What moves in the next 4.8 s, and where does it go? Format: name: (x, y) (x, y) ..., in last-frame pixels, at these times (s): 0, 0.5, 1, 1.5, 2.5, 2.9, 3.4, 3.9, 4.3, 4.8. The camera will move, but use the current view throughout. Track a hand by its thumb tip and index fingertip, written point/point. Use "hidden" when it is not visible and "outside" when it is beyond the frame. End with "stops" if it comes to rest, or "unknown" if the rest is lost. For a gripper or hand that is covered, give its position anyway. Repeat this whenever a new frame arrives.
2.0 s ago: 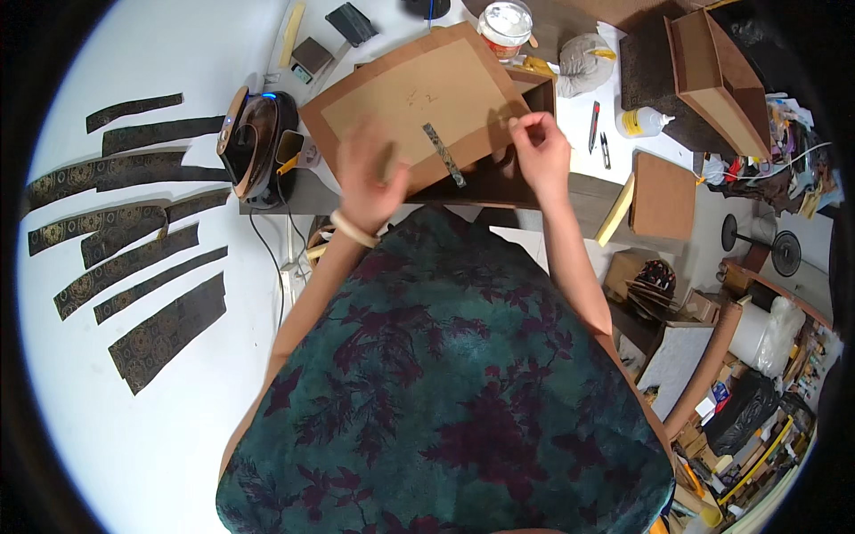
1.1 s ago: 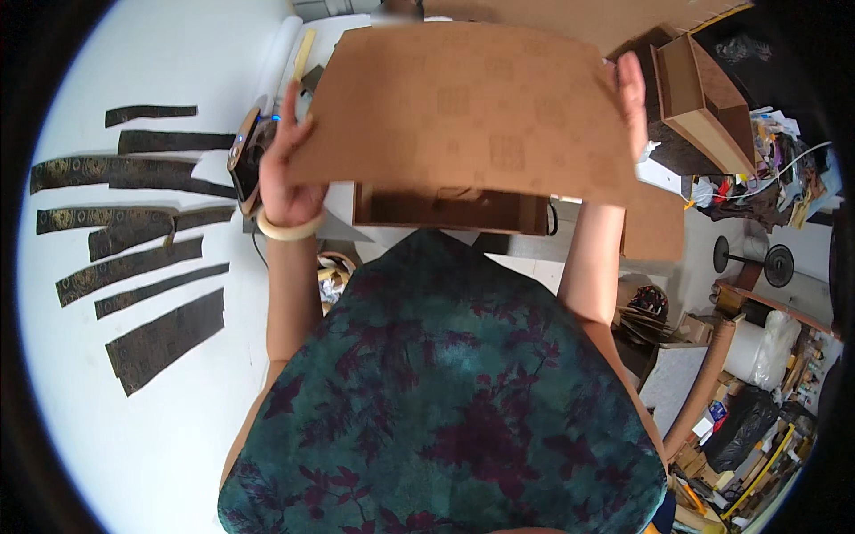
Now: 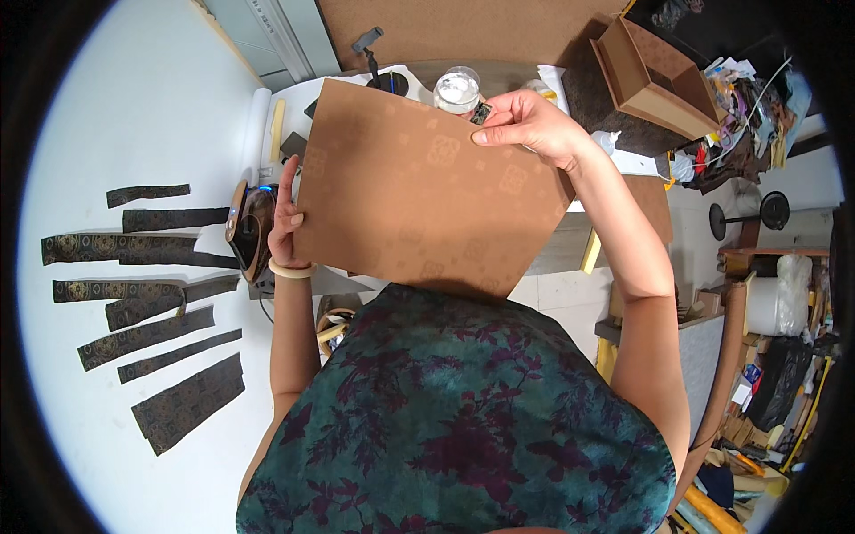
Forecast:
thin brown fabric-covered panel with ribbon tab: (427, 184) (429, 189) (435, 86) (404, 60) (329, 113) (332, 118) (329, 119) (350, 118) (370, 122) (362, 131)
left hand: (299, 220)/(295, 157) (303, 219)/(301, 160) (263, 182)/(282, 155) (358, 170)/(342, 136) (347, 157)/(358, 137) (343, 166)/(357, 163) (344, 163)/(356, 162) (366, 163)/(372, 156) (378, 159)/(379, 143) (380, 164)/(375, 162)
right hand: (476, 139)/(480, 134) (475, 143)/(467, 134) (534, 69)/(539, 66) (474, 105)/(481, 95) (367, 195)/(377, 172) (370, 186)/(367, 183) (375, 191)/(369, 183) (386, 193)/(383, 184) (401, 190)/(394, 183) (392, 183)/(388, 190)

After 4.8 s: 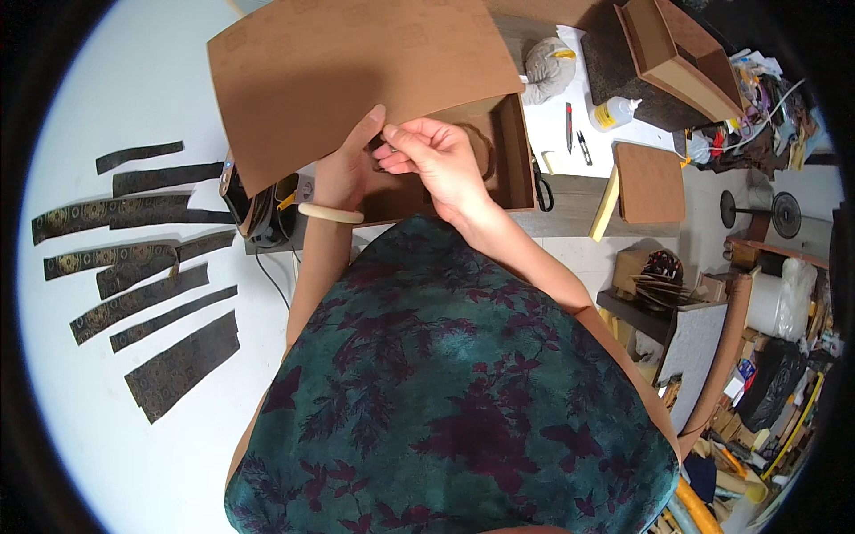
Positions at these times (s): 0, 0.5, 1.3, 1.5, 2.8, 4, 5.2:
thin brown fabric-covered panel with ribbon tab: (358, 73) (340, 80) (491, 93) (592, 133) (653, 201) (646, 190) (627, 149)
thick brown padded board with rounded corners: (649, 183) (649, 183) (649, 183) (649, 183) (668, 169) (750, 259) (663, 188)
left hand: (377, 109)/(372, 107) (359, 125)/(351, 120) (501, 159)/(504, 176) (602, 197)/(598, 215) (655, 221)/(655, 220) (648, 206)/(649, 205) (614, 192)/(618, 189)
right hand: (390, 129)/(385, 137) (376, 135)/(371, 150) (519, 173)/(502, 187) (599, 213)/(585, 218) (652, 225)/(646, 224) (736, 281)/(732, 294) (668, 218)/(659, 217)

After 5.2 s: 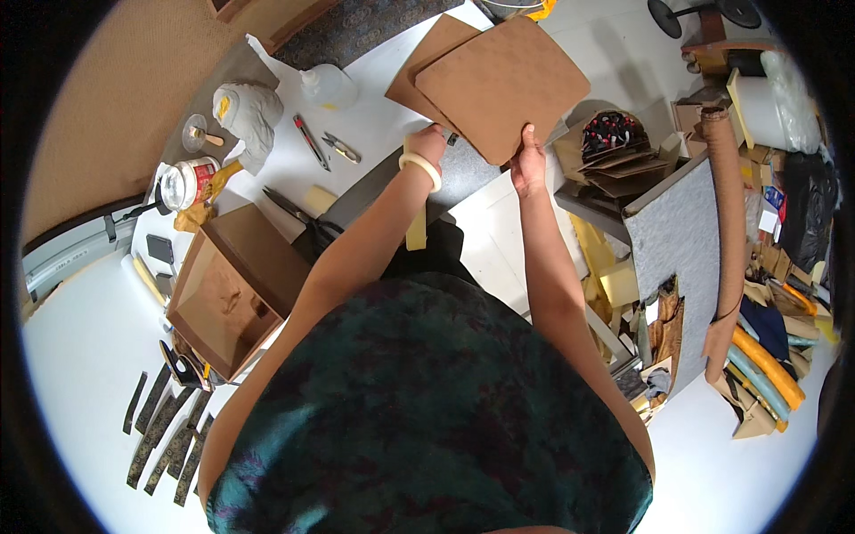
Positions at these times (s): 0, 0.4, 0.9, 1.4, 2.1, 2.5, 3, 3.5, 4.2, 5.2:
long pale yellow strip: (417, 220) (412, 183) (410, 185) (409, 189) (383, 167) stops
left hand: (441, 138)/(443, 131) (457, 144)/(448, 137) (450, 147)/(446, 139) (447, 151)/(444, 143) (443, 154)/(438, 149) (455, 139)/(459, 142) (456, 141)/(459, 145) (454, 139)/(451, 138) (457, 131)/(458, 133) (461, 134)/(454, 132)
right hand: (532, 124)/(519, 129) (530, 120)/(519, 127) (517, 121)/(511, 136) (470, 131)/(466, 101) (469, 156)/(475, 111) (467, 163)/(482, 112) (477, 158)/(485, 115) (480, 158)/(486, 119) (481, 156)/(487, 117) (481, 151)/(487, 112)

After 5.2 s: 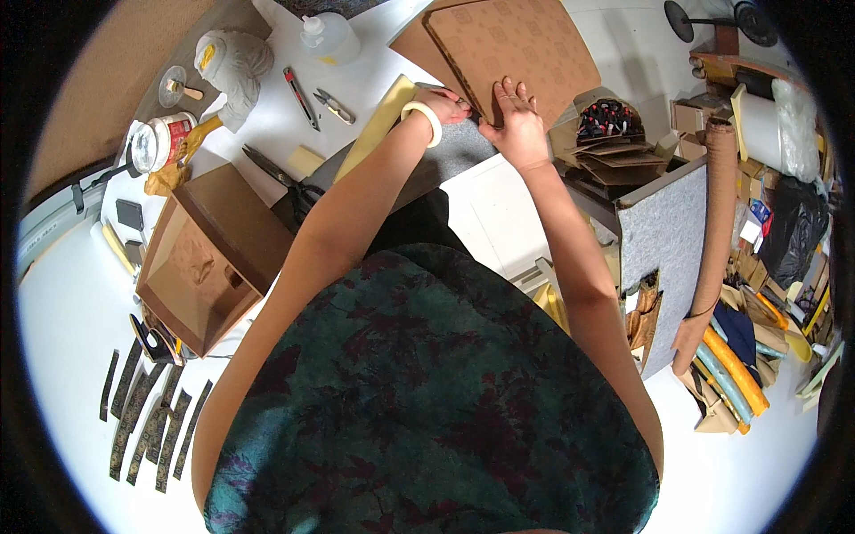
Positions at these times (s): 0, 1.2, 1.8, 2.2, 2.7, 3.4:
left hand: (464, 103)/(456, 99) (456, 104)/(460, 104) (396, 163)/(403, 160) (335, 193)/(335, 196) (295, 234)/(273, 221) (249, 265)/(249, 268)
right hand: (486, 124)/(499, 84) (473, 126)/(486, 89) (479, 110)/(480, 94) (476, 72)/(480, 71) unknown

